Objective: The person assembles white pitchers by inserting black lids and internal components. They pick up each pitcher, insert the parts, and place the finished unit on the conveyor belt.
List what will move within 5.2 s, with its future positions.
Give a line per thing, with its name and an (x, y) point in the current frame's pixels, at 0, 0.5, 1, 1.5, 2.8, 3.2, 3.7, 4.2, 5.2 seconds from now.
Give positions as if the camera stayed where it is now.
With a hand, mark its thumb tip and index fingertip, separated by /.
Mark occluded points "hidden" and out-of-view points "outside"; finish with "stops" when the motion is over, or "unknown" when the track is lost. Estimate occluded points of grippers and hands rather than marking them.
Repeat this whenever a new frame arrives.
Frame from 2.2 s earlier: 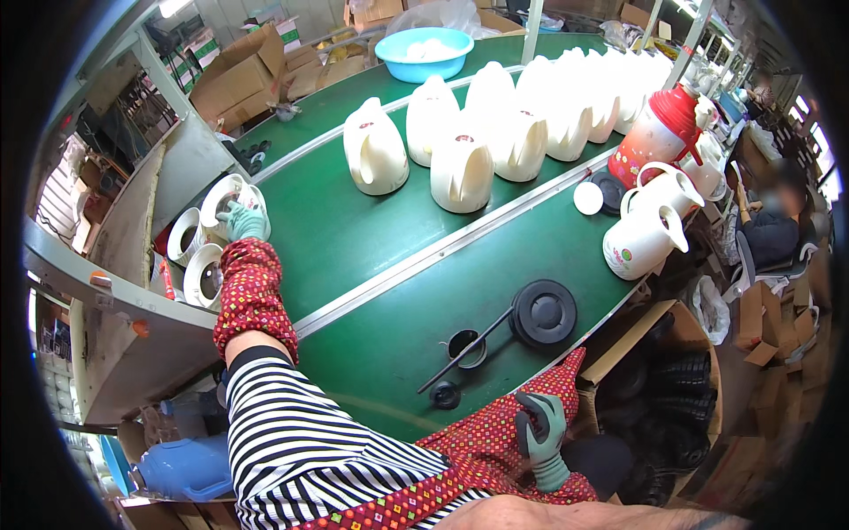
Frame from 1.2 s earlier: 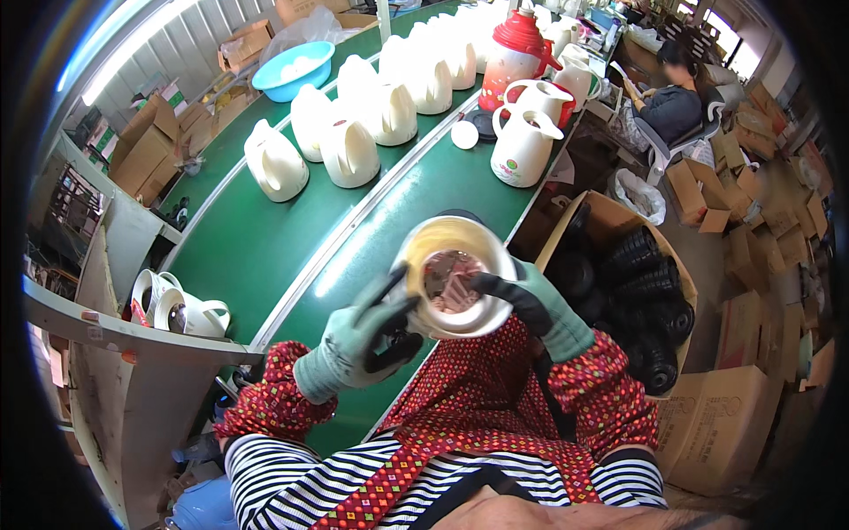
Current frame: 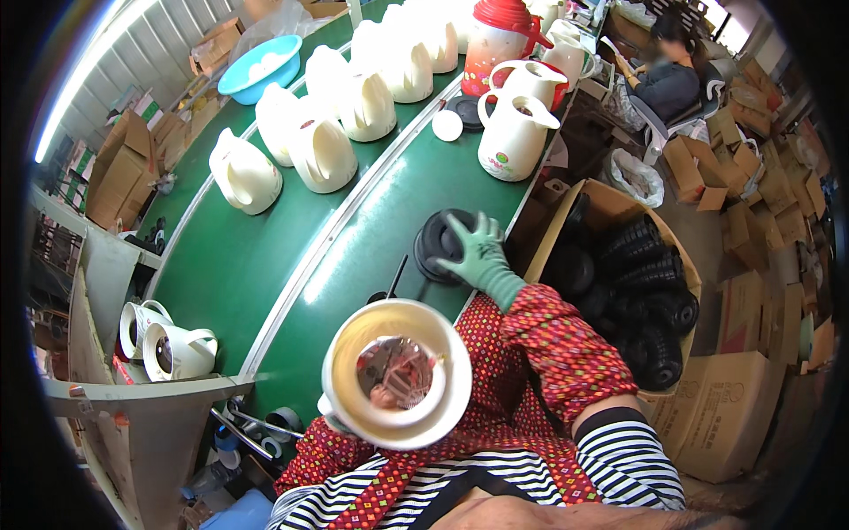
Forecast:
white plastic pitcher: (395, 374) (457, 365) (501, 360) (519, 382) (510, 383) (485, 409) (509, 371) (540, 388) (553, 349)
round black lid: (448, 242) (533, 355) (568, 348) (586, 370) (585, 395) (577, 426) (573, 377) (582, 373) (597, 366)
left hand: (395, 355)/(403, 332) (446, 351)/(456, 331) (455, 341)/(441, 310) (470, 347)/(471, 315) (478, 363)/(487, 341) (476, 378)/(489, 367) (477, 341)/(472, 307) (496, 442)/(548, 385) (483, 397)/(476, 342)
right hand: (437, 264)/(448, 216) (516, 403)/(537, 311) (577, 318)/(540, 305) (578, 351)/(554, 326) (604, 378)/(580, 331) (539, 472)/(573, 403) (574, 386)/(589, 334) (546, 431)/(555, 385) (599, 361)/(596, 345)

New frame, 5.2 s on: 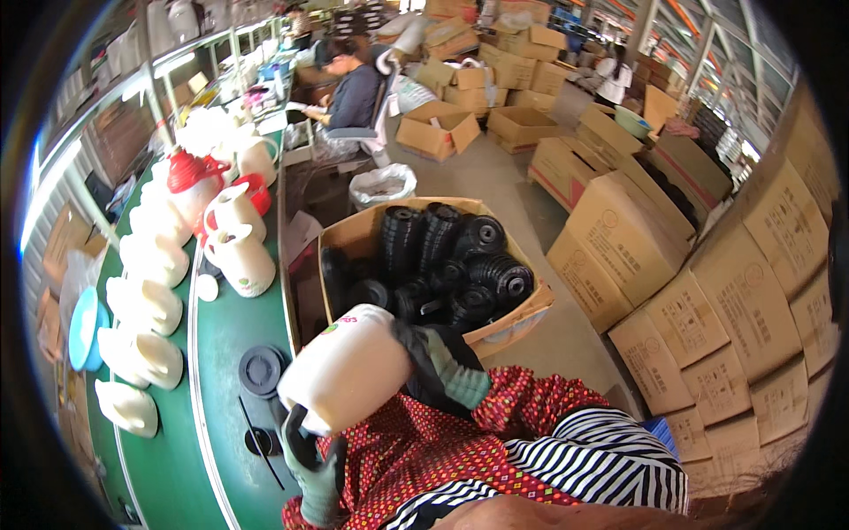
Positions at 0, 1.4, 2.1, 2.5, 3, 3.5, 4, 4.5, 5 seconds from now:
white plastic pitcher: (345, 370) (364, 367) (378, 392) (365, 403) (365, 372) (384, 378) (376, 394) (374, 404) (376, 409)
round black lid: (402, 347) (360, 349) (369, 373) (353, 387) (361, 361) (376, 356) (366, 382) (356, 384) (354, 374)
metal socket wrench with rod handle: (260, 441) (340, 331) (356, 358) (349, 351) (351, 338) (356, 338) (351, 363) (349, 363) (260, 448)
left hand: (331, 437)/(288, 408) (329, 315)/(336, 293) (343, 353)/(322, 315) (355, 341)/(363, 332) (317, 344)/(330, 337) (346, 335)/(352, 315) (325, 365)/(325, 332) (324, 366)/(327, 348) (263, 471)/(263, 478)
right hand: (396, 344)/(387, 336) (342, 345)/(329, 339) (357, 351)/(345, 342) (359, 361)/(351, 326) (351, 334)/(345, 337) (348, 346)/(333, 348) (359, 355)/(346, 337) (364, 361)/(348, 327) (374, 382)/(367, 363)

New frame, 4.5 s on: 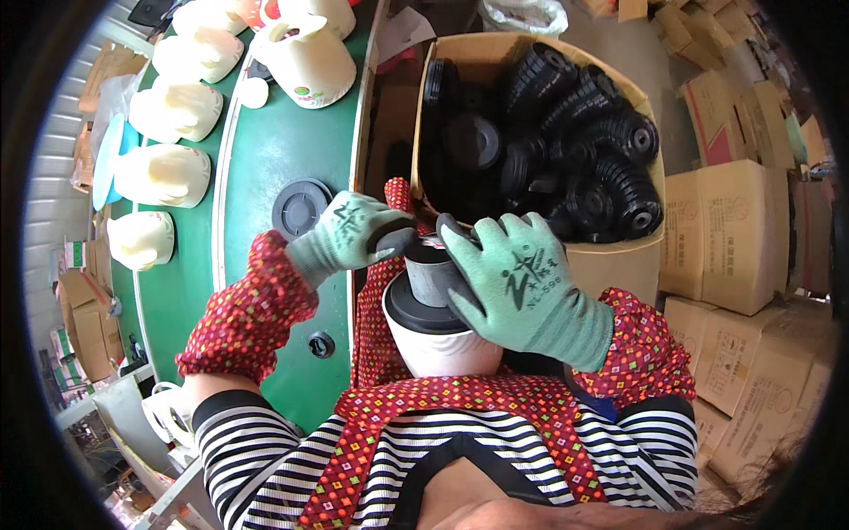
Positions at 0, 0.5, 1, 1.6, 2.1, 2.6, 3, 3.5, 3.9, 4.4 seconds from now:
white plastic pitcher: (444, 338) (445, 339) (425, 257) (174, 289) (184, 229) (179, 220) stops
white plastic pitcher: (174, 413) (174, 413) (174, 413) (174, 413) (174, 413) (179, 409) (165, 391) (335, 342) (319, 399) (268, 375)
metal socket wrench with rod handle: (432, 268) (283, 300) (284, 316) stops
left hand: (392, 246)/(405, 220) (281, 328)/(279, 335) (379, 399)/(349, 346) (178, 316)/(184, 307) (177, 240)/(173, 249) (195, 389)/(180, 401) (219, 370)/(202, 372) (263, 339)/(250, 308) (317, 330)/(338, 300) (287, 347)/(296, 324)
right hand: (458, 287)/(452, 224) (457, 312)/(459, 283) (444, 203)/(404, 211) (406, 237)/(392, 252) (411, 238)/(390, 256) (389, 251)/(373, 266) (245, 340)/(252, 254) (412, 296)/(394, 237) (336, 373)/(305, 306) (324, 237)/(295, 198)

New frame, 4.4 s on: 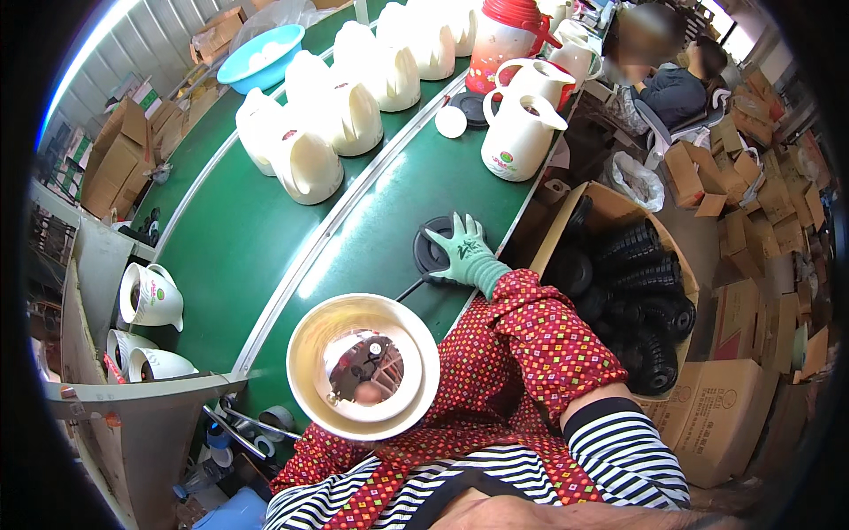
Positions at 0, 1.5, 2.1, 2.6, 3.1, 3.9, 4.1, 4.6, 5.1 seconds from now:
white plastic pitcher: (362, 366) (527, 390) (511, 431) (527, 407) (515, 446) (549, 400) (552, 399) (555, 396) (561, 386)
round black lid: (442, 248) (596, 374) (592, 452) (573, 396) (598, 459) hidden hidden hidden (618, 373)
left hand: (375, 350)/(392, 335) (438, 339)/(446, 316) (457, 377)/(468, 349) (488, 377)/(496, 344) (472, 402)/(482, 385) (512, 428)/(563, 361) (512, 440)/(543, 397) (523, 432)/(552, 382) (443, 395)/(431, 335)
right hand: (433, 277)/(427, 230) (593, 384)/(598, 325) (548, 492)/(606, 454) (576, 382)/(578, 344) (556, 497)/(598, 460) (543, 425)/(567, 384) (543, 433)/(553, 397) (546, 433)/(567, 378) (619, 348)/(613, 348)

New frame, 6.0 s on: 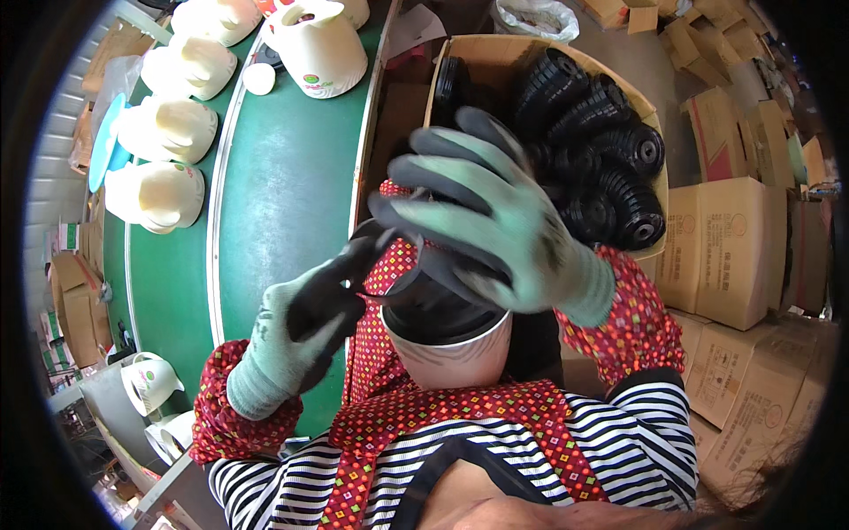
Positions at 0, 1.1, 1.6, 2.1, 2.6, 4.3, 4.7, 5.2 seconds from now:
white plastic pitcher: (448, 342) (461, 353) (441, 347) (443, 340) (305, 266) (130, 235) stops
round black lid: (444, 310) (479, 313) (429, 309) (435, 292) hidden hidden hidden hidden
metal socket wrench with rod handle: (418, 258) (454, 264) (425, 271) (301, 246) (277, 283) stops
stack of black lids: (548, 90) (548, 90) (548, 90) (548, 90) (548, 90) (529, 88) (525, 86) (519, 84)
left hand: (355, 309)/(358, 252) (478, 290)/(466, 203) (403, 233)/(413, 225) (289, 270)/(286, 280) (281, 378)/(276, 335) (570, 101)/(579, 68) (524, 94)/(540, 64) (525, 93)/(541, 59)
right hand: (429, 249)/(403, 212) (438, 249)/(430, 239) (436, 289)/(447, 226) (454, 327)/(463, 286) (367, 204)/(330, 216) (541, 130)/(538, 130) (545, 115)/(530, 114) (525, 112)/(527, 117)

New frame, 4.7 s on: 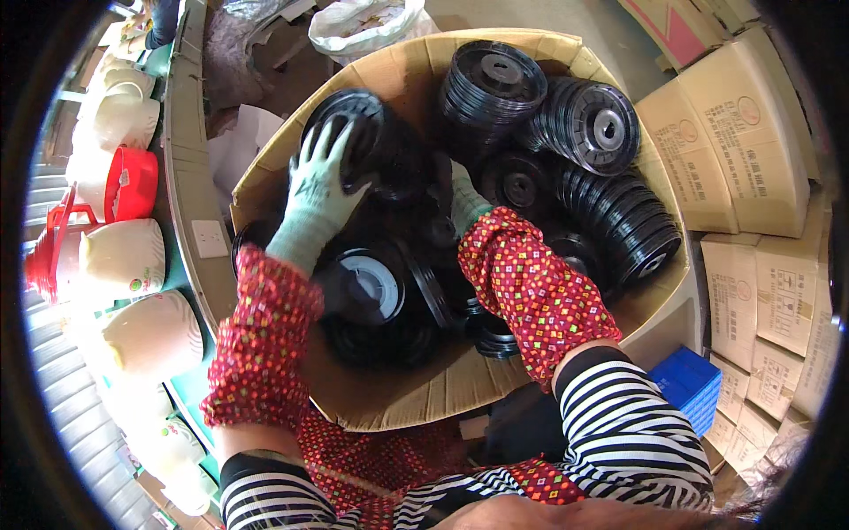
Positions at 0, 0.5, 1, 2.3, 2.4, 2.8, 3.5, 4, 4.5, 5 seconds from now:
stack of black lids: (374, 148) (372, 145) (359, 158) (211, 465) (213, 464) (216, 502) stops
left hand: (368, 179)/(354, 122) (369, 177)/(350, 113) (349, 191)/(316, 131) (238, 454)/(241, 420) (251, 457)/(256, 428) (268, 512)/(262, 485) (245, 523)/outside (245, 529)/outside outside outside
right hand: (435, 149)/(419, 157) (414, 154)/(425, 153) (419, 136)/(402, 138) (221, 489)/(172, 477) (230, 493)/(182, 485) (246, 500)/(188, 486) outside unknown

